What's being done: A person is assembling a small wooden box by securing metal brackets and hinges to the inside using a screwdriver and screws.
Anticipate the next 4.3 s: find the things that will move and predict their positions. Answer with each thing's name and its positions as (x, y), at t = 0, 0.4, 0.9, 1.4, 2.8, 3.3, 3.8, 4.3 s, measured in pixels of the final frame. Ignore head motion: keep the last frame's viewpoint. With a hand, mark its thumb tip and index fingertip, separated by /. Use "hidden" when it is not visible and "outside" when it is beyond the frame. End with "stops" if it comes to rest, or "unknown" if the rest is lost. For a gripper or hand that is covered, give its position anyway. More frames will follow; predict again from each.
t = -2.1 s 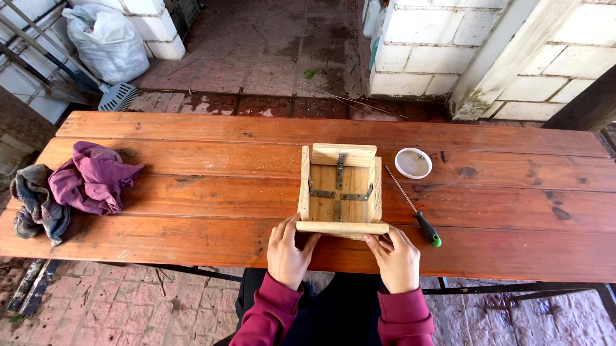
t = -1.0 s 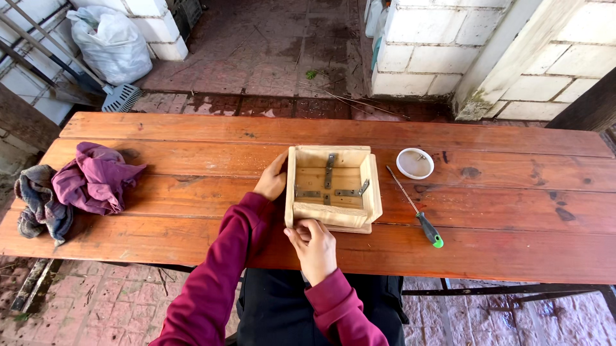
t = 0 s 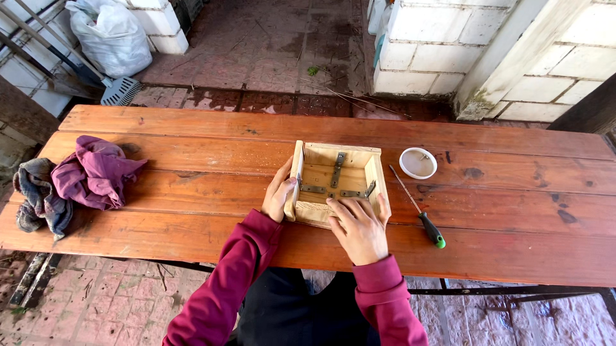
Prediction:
left hand: (294, 178)/(294, 156) (295, 176)/(295, 154) (297, 180)/(297, 154) (295, 179)/(296, 155) (304, 155)/(309, 139) (306, 157)/(311, 146) (304, 159)/(309, 148) (302, 155)/(308, 144)
right hand: (331, 216)/(329, 201) (346, 219)/(327, 203) (432, 175)/(431, 168) (332, 182)/(322, 185) (335, 193)/(330, 192) (391, 168)/(400, 159) (383, 169)/(386, 152) (381, 164)/(382, 149)

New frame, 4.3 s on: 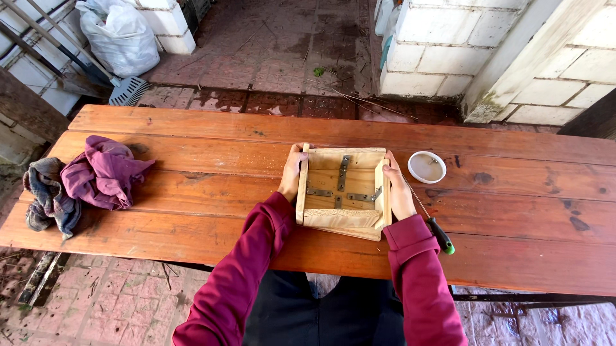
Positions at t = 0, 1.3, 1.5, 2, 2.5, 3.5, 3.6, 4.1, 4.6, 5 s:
wooden side panel with bracket: (302, 184) (302, 184) (302, 186) (301, 184) (298, 184) (284, 177) (286, 179) (298, 184) (304, 184) (303, 184)
left hand: (307, 157)/(313, 147) (310, 153)/(313, 146) (308, 148)/(317, 142) (305, 143)/(316, 139) (302, 142)/(307, 145) (270, 133)/(277, 140) (275, 132)/(282, 140) (296, 134)/(298, 142) (307, 140)/(304, 136) (316, 145)/(314, 133)
right hand: (387, 168)/(388, 152) (384, 171)/(392, 152) (349, 187)/(350, 171) (368, 159)/(368, 153) (368, 161)/(369, 152) (371, 158)/(369, 150) (370, 157)/(368, 149) (369, 156)/(367, 150) (369, 156)/(367, 149) (369, 158)/(371, 145)

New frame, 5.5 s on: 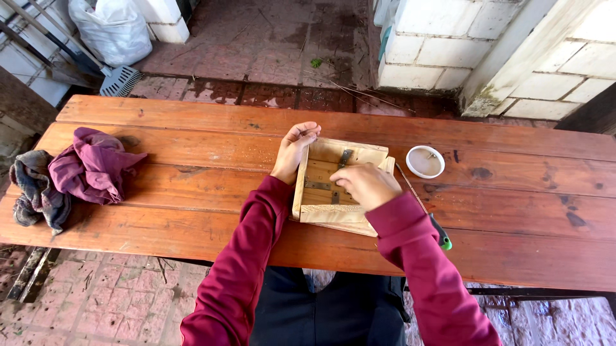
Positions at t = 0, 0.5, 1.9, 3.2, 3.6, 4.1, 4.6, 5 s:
left hand: (314, 134)/(314, 123) (312, 142)/(309, 132) (305, 143)/(308, 139) (304, 137)/(310, 134) (305, 135)/(310, 132) (307, 136)/(311, 132) (309, 136)/(308, 130) (311, 144)/(314, 139)
right hand: (343, 179)/(336, 180) (336, 184)/(333, 182) (349, 215)/(355, 203) (341, 190)/(340, 187) (333, 182)/(330, 182) (337, 177)/(335, 179) (333, 182)/(330, 180) (355, 167)/(352, 166)

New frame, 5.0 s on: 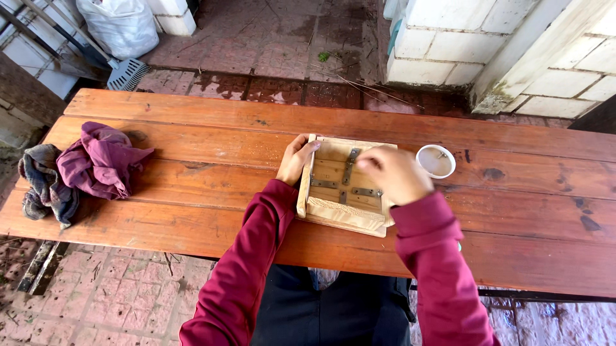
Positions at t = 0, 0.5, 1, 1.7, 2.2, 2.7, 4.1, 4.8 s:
screwdriver with black and green handle: (433, 211) (433, 211) (429, 214) (464, 171) (397, 172) (380, 164) (451, 220) (419, 167)
left hand: (318, 143)/(321, 137) (316, 142)/(319, 140) (304, 148)/(303, 153) (310, 215)/(300, 170) (302, 214)/(307, 177) (299, 215)/(307, 175) (293, 210)/(295, 172) (296, 194)/(290, 171)
right hand: (363, 167)/(360, 165) (381, 205)/(397, 194) (427, 234)/(442, 221) (503, 180)/(544, 161) (412, 169)/(409, 146) (411, 152)/(386, 148) (425, 201)/(429, 197) (387, 159)/(398, 155)

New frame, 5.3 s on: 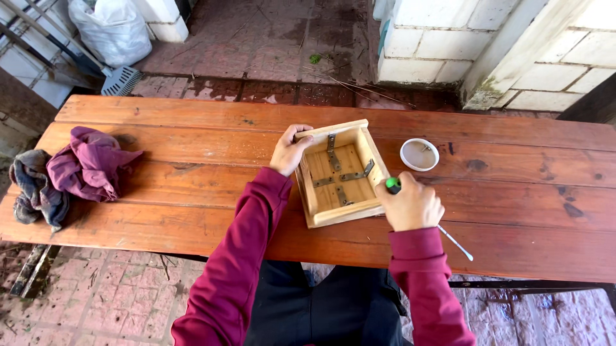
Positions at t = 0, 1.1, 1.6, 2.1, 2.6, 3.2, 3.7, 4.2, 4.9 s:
small wooden box with metal brackets: (340, 174) (334, 179) (332, 178) (332, 185) stops
wooden side panel with bracket: (331, 133) (335, 139) (332, 138) (343, 145) (352, 152) (353, 149) (351, 140) (348, 145) (346, 142)
screwdriver with black and green handle: (419, 209) (410, 219) (407, 218) (394, 233) (386, 238) (388, 238) (387, 238) (393, 237) (403, 230)
left hand: (314, 135)/(312, 125) (307, 144)/(311, 129) (308, 142)/(310, 129) (314, 139)/(320, 126) (326, 140)/(333, 129) (325, 140)/(332, 130) (322, 131)/(328, 121) (318, 135)/(325, 127) (325, 141)/(333, 135)
right hand: (384, 185)/(401, 191) (372, 198)/(388, 205) (371, 199)/(388, 207) (358, 213)/(377, 221) (351, 218)/(366, 227) (354, 217)/(369, 227) (354, 217)/(370, 228) (361, 216)/(376, 227) (367, 211)/(386, 219)

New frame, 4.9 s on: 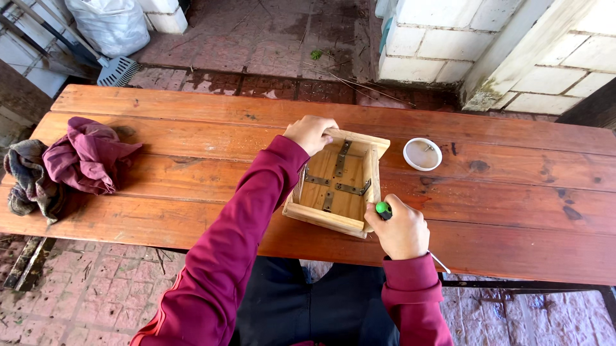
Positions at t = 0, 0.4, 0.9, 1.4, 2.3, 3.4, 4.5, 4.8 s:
screwdriver with black and green handle: (404, 229) (397, 229) (397, 225) (382, 206) stops
left hand: (328, 138)/(335, 131) (327, 135)/(335, 129) (325, 135)/(333, 129) (322, 139)/(329, 134) (323, 147)/(336, 140) (321, 143)/(334, 137) (328, 151)/(340, 135) (336, 147)/(342, 136)
right hand: (369, 209)/(387, 217) (361, 205)/(380, 217) (365, 202)/(380, 212) (363, 198)/(381, 197) (365, 198)/(381, 194) (366, 196)/(383, 180) stops

